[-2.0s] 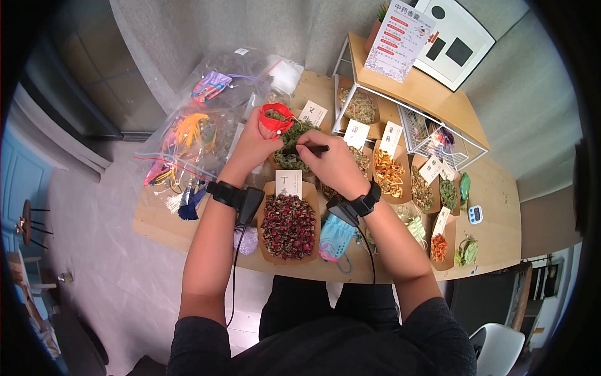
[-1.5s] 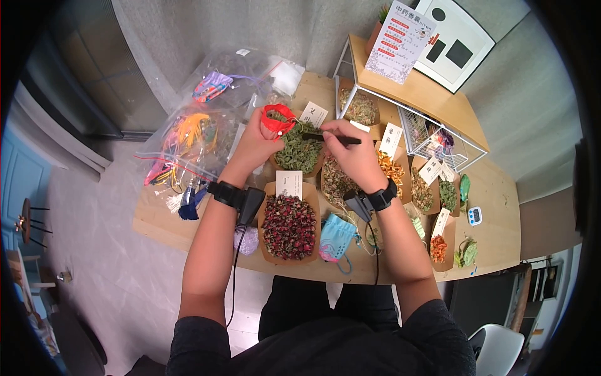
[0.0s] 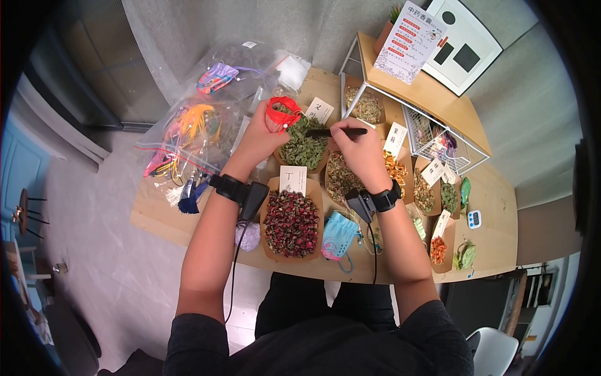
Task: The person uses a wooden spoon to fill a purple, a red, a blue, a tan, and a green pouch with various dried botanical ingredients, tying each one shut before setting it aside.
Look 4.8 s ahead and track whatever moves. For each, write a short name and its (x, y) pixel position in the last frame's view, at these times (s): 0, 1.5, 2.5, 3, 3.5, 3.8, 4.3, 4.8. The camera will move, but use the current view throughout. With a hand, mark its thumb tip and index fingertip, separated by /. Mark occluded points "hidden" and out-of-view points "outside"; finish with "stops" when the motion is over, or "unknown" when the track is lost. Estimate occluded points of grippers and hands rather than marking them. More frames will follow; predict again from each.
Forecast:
dark wooden tongs: (335, 133) (352, 103) (350, 94) (323, 124) (333, 133) (338, 155) (335, 136) (334, 135)
right hand: (333, 131)/(334, 132) (350, 99)/(346, 97) (350, 89)/(346, 91) (323, 125)/(323, 122) (336, 132)/(335, 130) (339, 155)/(337, 151) (339, 136)/(337, 133) (336, 130)/(332, 134)

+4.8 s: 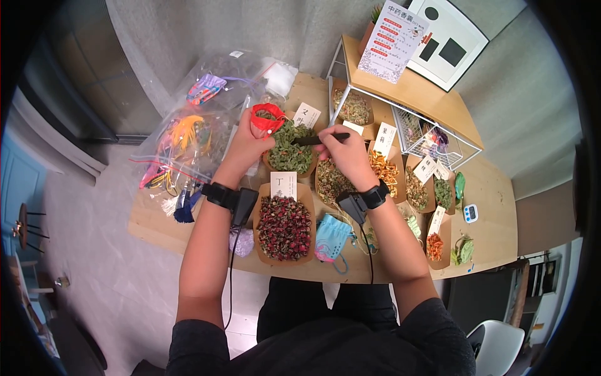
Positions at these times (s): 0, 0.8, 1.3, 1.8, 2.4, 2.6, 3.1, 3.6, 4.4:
dark wooden tongs: (321, 139) (322, 140) (321, 103) (300, 106) (298, 130) (301, 140) (331, 135) (313, 138) (318, 139)
right hand: (323, 134)/(319, 138) (323, 138)/(320, 130) (323, 103)/(318, 92) (301, 103)/(297, 96) (298, 132)/(297, 129) (301, 142)/(300, 138) (331, 128)/(329, 134) (310, 134)/(310, 138) (319, 139)/(318, 131)

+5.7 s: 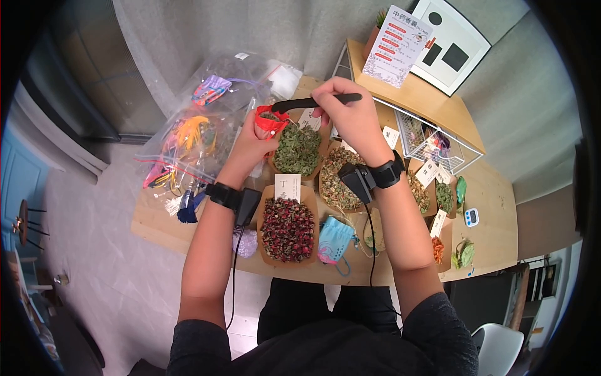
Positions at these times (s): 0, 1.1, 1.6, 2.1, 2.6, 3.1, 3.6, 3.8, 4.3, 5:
red drawstring pouch: (271, 121) (261, 116) (260, 115) (260, 116) stops
dark wooden tongs: (316, 102) (340, 109) (307, 167) (308, 168) (320, 136) (318, 141) (322, 144) (321, 144) (323, 170) (319, 151)
left hand: (278, 142)/(271, 112) (270, 136)/(261, 107) stops
right hand: (316, 95)/(314, 99) (342, 102)/(339, 108) (305, 174)/(303, 164) (308, 173)/(306, 166) (320, 137)/(321, 132) (321, 137)/(320, 136) (325, 141)/(323, 142) (324, 148)/(323, 144) (319, 172)/(318, 164) (321, 155)/(322, 147)

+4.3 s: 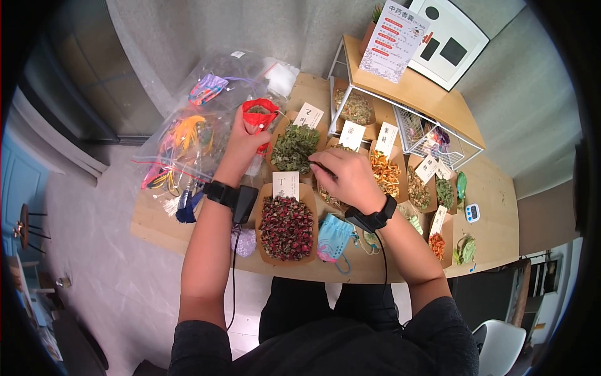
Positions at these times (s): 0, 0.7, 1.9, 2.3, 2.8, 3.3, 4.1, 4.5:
dark wooden tongs: (321, 167) (317, 148) (316, 107) (307, 100) (336, 94) (338, 142) (326, 145) (341, 116)
right hand: (317, 169)/(316, 161) (319, 152)/(319, 144) (317, 107)/(316, 105) (307, 94)/(308, 98) (340, 86)/(338, 93) (341, 135)/(339, 140) (327, 143)/(324, 137) (346, 113)/(342, 104)

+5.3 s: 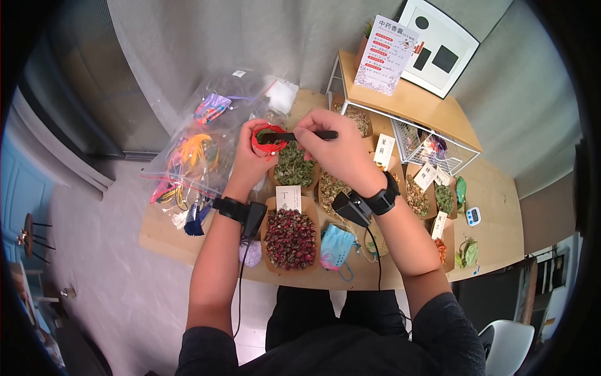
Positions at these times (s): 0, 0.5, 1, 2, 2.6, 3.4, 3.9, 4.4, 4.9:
red drawstring pouch: (269, 141) (268, 143) (257, 137) (374, 289) (392, 327) (388, 312) (391, 299) (378, 296) (270, 54)
dark wooden tongs: (297, 136) (316, 131) (367, 140) (382, 248) stops
left hand: (278, 154)/(266, 123) (277, 153)/(263, 125) (270, 147)/(253, 118) (384, 304)/(397, 281) (399, 348)/(404, 328) (365, 325)/(377, 322) (360, 312)/(369, 312) (388, 319)/(380, 283) (291, 65)/(271, 49)
right hand: (301, 132)/(300, 134) (318, 121)/(318, 125) (378, 133)/(376, 141) (409, 266)/(418, 257) (417, 341)/(419, 336) (426, 324)/(421, 323) (442, 297)/(435, 299) (437, 305)/(430, 299) (425, 294)/(421, 290)

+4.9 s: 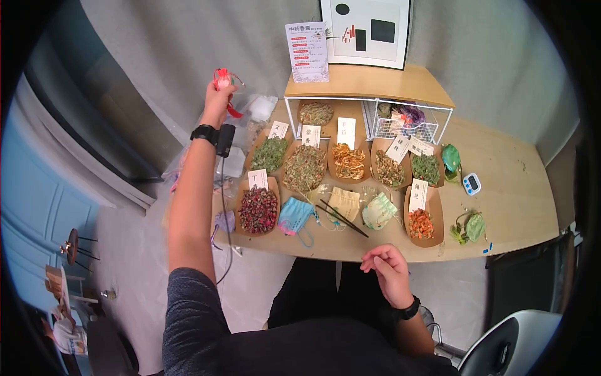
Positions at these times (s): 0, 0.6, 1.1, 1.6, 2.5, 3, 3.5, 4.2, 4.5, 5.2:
red drawstring pouch: (223, 82) (262, 123) (264, 127) stops
dark wooden tongs: (342, 218) (342, 218) (339, 215) (358, 206) (355, 208) (338, 213) (340, 188) (322, 202) (319, 219) (324, 203)
blue drawstring pouch: (295, 215) (295, 215) (295, 215) (295, 215) (304, 219) (318, 239) (283, 224) (279, 247) (267, 246) (297, 204)
left hand: (236, 85)/(225, 78) (262, 123)/(256, 112) (237, 156)/(239, 139) (300, 268)/(303, 259) (304, 237)/(300, 235) (327, 246)/(310, 224) (304, 232)/(285, 218) (296, 242)/(275, 230) (288, 241)/(264, 228) (311, 209)/(288, 189)
right hand: (376, 259)/(371, 253) (383, 253)/(380, 250) (351, 224)/(355, 220) (365, 223)/(368, 220) (343, 220)/(341, 223) (326, 237)/(326, 234) (335, 213)/(330, 199) (319, 213)/(317, 208) (317, 228)/(312, 223) (307, 217)/(304, 208)

